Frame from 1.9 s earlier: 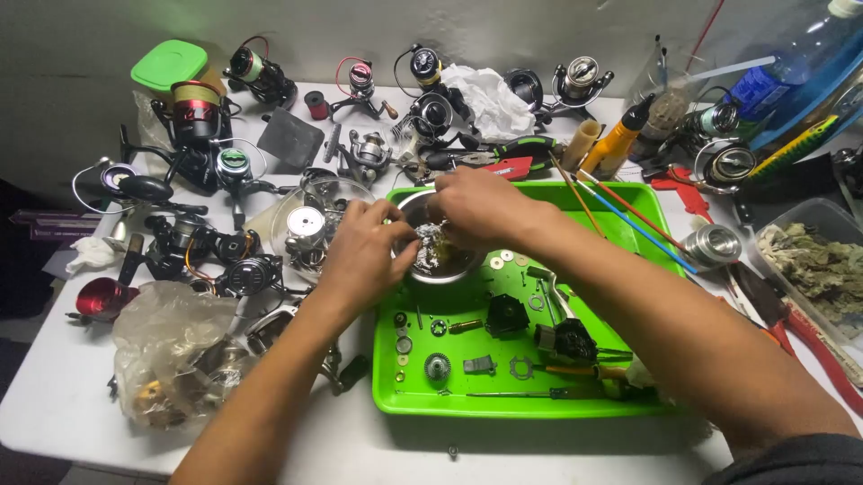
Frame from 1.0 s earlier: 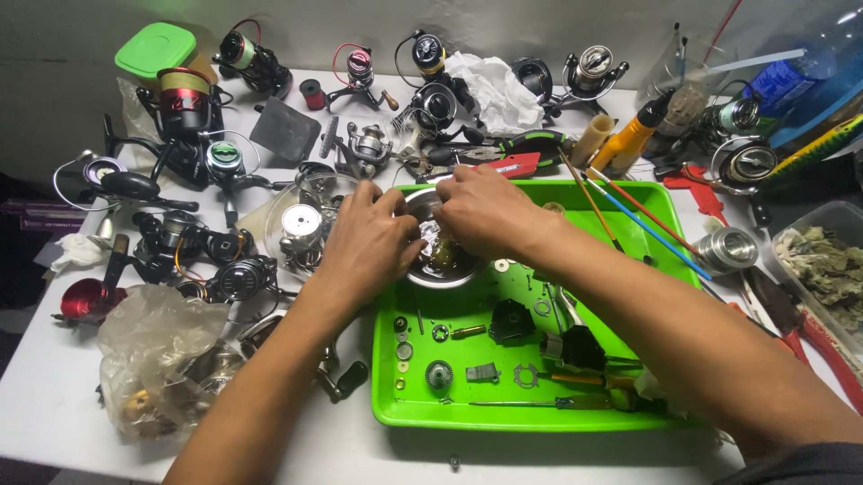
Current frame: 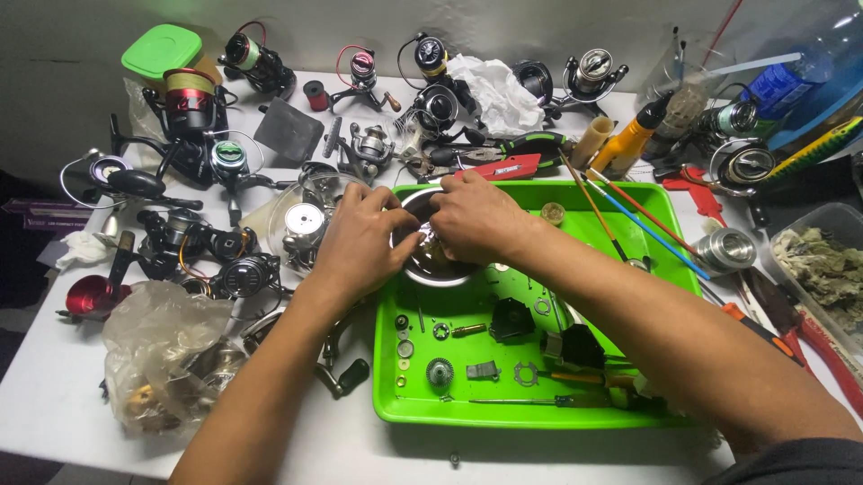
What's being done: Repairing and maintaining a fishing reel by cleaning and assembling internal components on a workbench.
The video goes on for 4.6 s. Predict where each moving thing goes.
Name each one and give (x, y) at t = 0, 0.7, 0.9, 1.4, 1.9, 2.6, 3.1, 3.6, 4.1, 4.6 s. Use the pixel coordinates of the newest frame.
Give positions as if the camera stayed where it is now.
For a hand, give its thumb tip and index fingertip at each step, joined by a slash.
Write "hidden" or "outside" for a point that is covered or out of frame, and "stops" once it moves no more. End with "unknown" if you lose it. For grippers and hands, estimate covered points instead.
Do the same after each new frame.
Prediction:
small metal bearing: hidden (437, 216) (434, 214) (437, 215) (448, 205) (435, 212) (518, 273) hidden hidden hidden
crumpled stained tissue: hidden hidden hidden hidden hidden (594, 259) (566, 261) (544, 319) (541, 315) (535, 316)
left hand: (413, 238)/(410, 230) (426, 223)/(426, 217) (426, 215)/(424, 213) (432, 220)/(431, 218) (441, 208)/(438, 209) (427, 217)/(419, 212) (513, 284)/(512, 274) (536, 316)/(536, 303) (555, 353)/(531, 291) (519, 318)/(536, 311)
right hand: (448, 243)/(446, 229) (440, 218)/(444, 219) (440, 219)/(441, 215) (446, 216)/(449, 215) (464, 202)/(470, 200) (610, 276)/(608, 248) (580, 285)/(581, 272) (565, 340)/(544, 306) (543, 305)/(551, 313) (544, 320)/(538, 310)

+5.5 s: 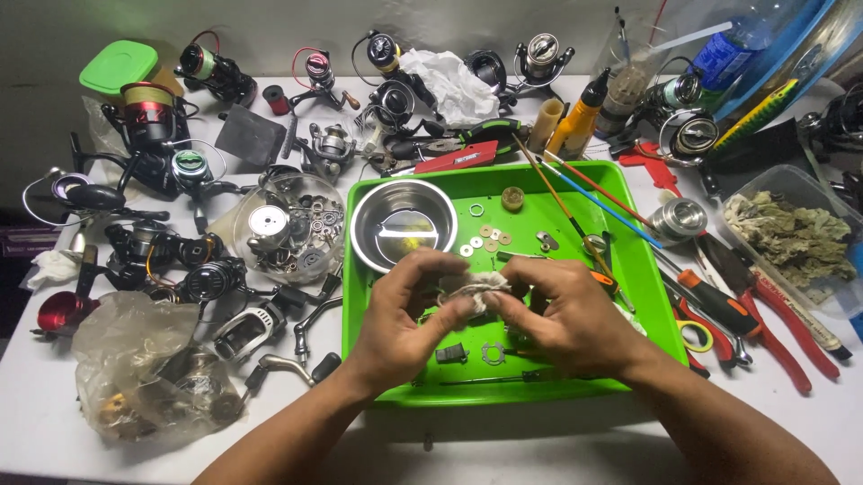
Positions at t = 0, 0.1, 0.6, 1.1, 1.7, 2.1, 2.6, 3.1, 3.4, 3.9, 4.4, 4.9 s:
left hand: (469, 305)/(465, 272) (491, 335)/(482, 278) (481, 313)/(489, 305) (476, 311)/(477, 303) (478, 313)/(471, 288) (474, 308)/(479, 295) (484, 319)/(475, 300) (478, 308)/(473, 296) (473, 304)/(476, 308) (472, 304)/(479, 323) (466, 299)/(475, 319) (473, 308)/(480, 322)
right hand: (496, 301)/(495, 303) (497, 300)/(498, 307) (491, 308)/(487, 308) (488, 309)/(481, 309) (501, 293)/(491, 288) (490, 302)/(491, 292) (479, 309)/(489, 307) (484, 306)/(486, 297) (481, 308)/(487, 320) (486, 308)/(476, 311) (478, 300)/(482, 309) (484, 308)/(486, 303)

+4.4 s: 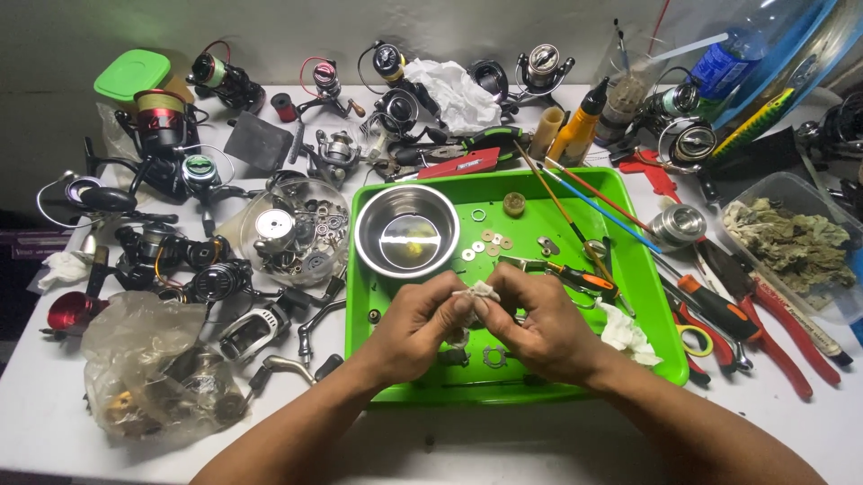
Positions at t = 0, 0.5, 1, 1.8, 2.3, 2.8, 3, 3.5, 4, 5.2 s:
small metal bearing: hidden hidden hidden hidden (469, 291) hidden hidden hidden (438, 260) hidden
crumpled stained tissue: (476, 296) (482, 298) (477, 295) (476, 303) (473, 296) (472, 291) (466, 286) (471, 295) (584, 286) (594, 256)
left hand: (467, 299)/(475, 319) (473, 308)/(480, 322) (470, 307)/(472, 300) (466, 295)/(470, 299) (461, 290)/(469, 293) (456, 288)/(456, 291) (445, 279)/(443, 278) (456, 300)/(450, 280) (440, 272)/(445, 253) (434, 326)/(422, 318)
right hand: (478, 301)/(482, 309) (484, 309)/(486, 304) (482, 300)/(478, 297) (490, 295)/(476, 285) (494, 292)/(488, 269) (492, 290)/(487, 281) (534, 249)/(531, 241) (500, 320)/(497, 315) (578, 290)/(585, 286) (564, 260)/(570, 257)

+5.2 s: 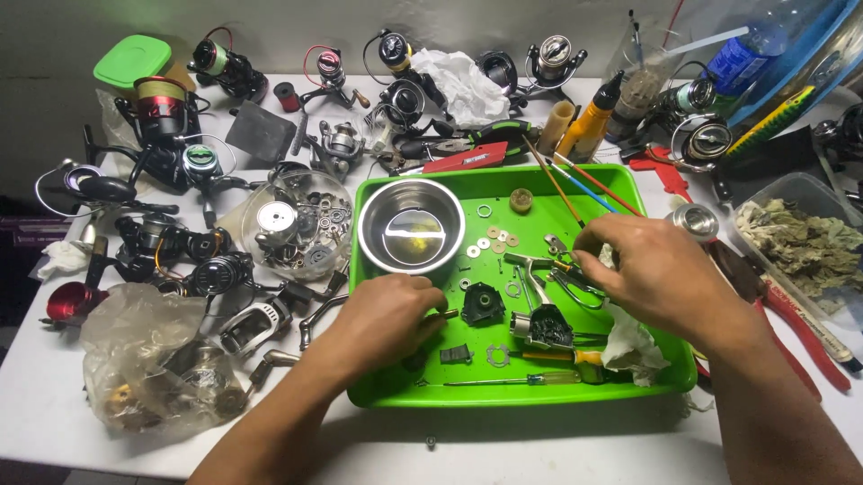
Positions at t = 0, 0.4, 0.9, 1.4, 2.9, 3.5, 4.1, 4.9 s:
crumpled stained tissue: (607, 256) (596, 257) hidden hidden (614, 260) (622, 256) (543, 285) (497, 325)
brass pinion gear shaft: (444, 315) (441, 297) (438, 274) (439, 275) (463, 294) (462, 282) (487, 304) (470, 318)
left hand: (441, 323)/(429, 315) (444, 308)/(428, 318) (431, 280)/(434, 276) (440, 280)/(439, 273) (449, 290)/(450, 277) (451, 281)/(443, 279) (471, 317)/(462, 308) (476, 337)/(462, 332)
right hand: (576, 259)/(582, 256) (564, 262)/(572, 253) (575, 247)/(581, 243) (576, 246)/(582, 244) (619, 246)/(630, 236) (634, 259)/(649, 246) (551, 297)/(557, 268) (500, 331)/(484, 309)

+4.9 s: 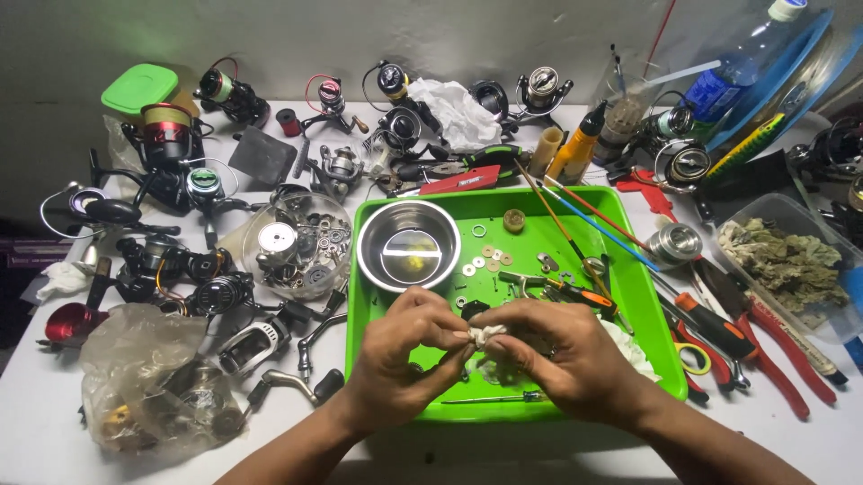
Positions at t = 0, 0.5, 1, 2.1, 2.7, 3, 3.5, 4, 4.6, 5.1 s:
crumpled stained tissue: (491, 341) (486, 339) (517, 325) (527, 314) (509, 330) (508, 330) (508, 337) (514, 336) (508, 352) (529, 334)
brass pinion gear shaft: (465, 334) (470, 331) (474, 328) (487, 327) (472, 322) (469, 327) (473, 328) (471, 324) (477, 341) (490, 351)
left hand: (472, 353)/(458, 348) (470, 342)/(466, 345) (473, 337)/(465, 330) (476, 337)/(472, 327) (471, 330)/(462, 323) (470, 335)/(465, 341) (475, 335)/(465, 332) (471, 333)/(456, 343) (478, 344)/(463, 343) (487, 353)/(469, 346)
right hand: (494, 347)/(478, 326) (492, 338)/(484, 334) (518, 299)/(500, 300) (523, 280)/(511, 282) (501, 339)/(482, 305) (499, 343)/(482, 319) (500, 346)/(485, 328) (498, 346)/(494, 317) (490, 336)/(492, 344) (505, 316)/(507, 330)

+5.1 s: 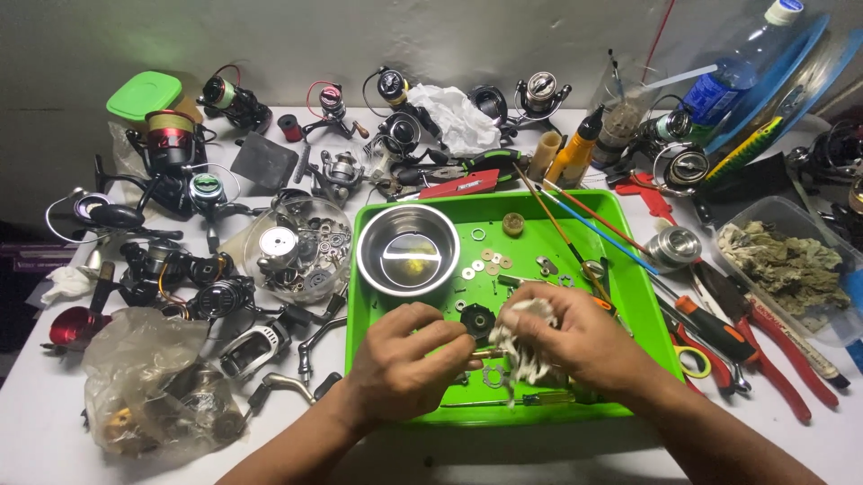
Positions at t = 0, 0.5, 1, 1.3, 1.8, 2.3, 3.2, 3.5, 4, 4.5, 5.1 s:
crumpled stained tissue: (526, 337) (498, 346) (525, 324) (499, 353) (528, 308) (525, 332) (538, 337) (524, 369) (552, 330) (523, 359) (527, 348)
brass pinion gear shaft: (485, 354) (479, 353) (471, 351) (470, 346) (467, 339) (477, 350) (482, 348) (474, 346) (478, 341) (479, 347) (469, 337)
left hand: (482, 356)/(465, 349) (469, 348)/(454, 353) (470, 354)/(462, 346) (466, 350)/(450, 352) (467, 347)/(448, 363) (480, 358)/(465, 358) (478, 355)/(468, 351) (472, 351)/(454, 358) (471, 348)/(465, 347) stops
right hand: (502, 319)/(504, 333) (481, 359)/(478, 340) (514, 304)/(511, 300) (487, 364)/(475, 336) (511, 315)/(503, 293) (496, 334)/(497, 332) (497, 325)/(499, 325) (482, 362)/(478, 341) (506, 324)/(496, 312) (485, 362)/(480, 343) (498, 355)/(483, 317)

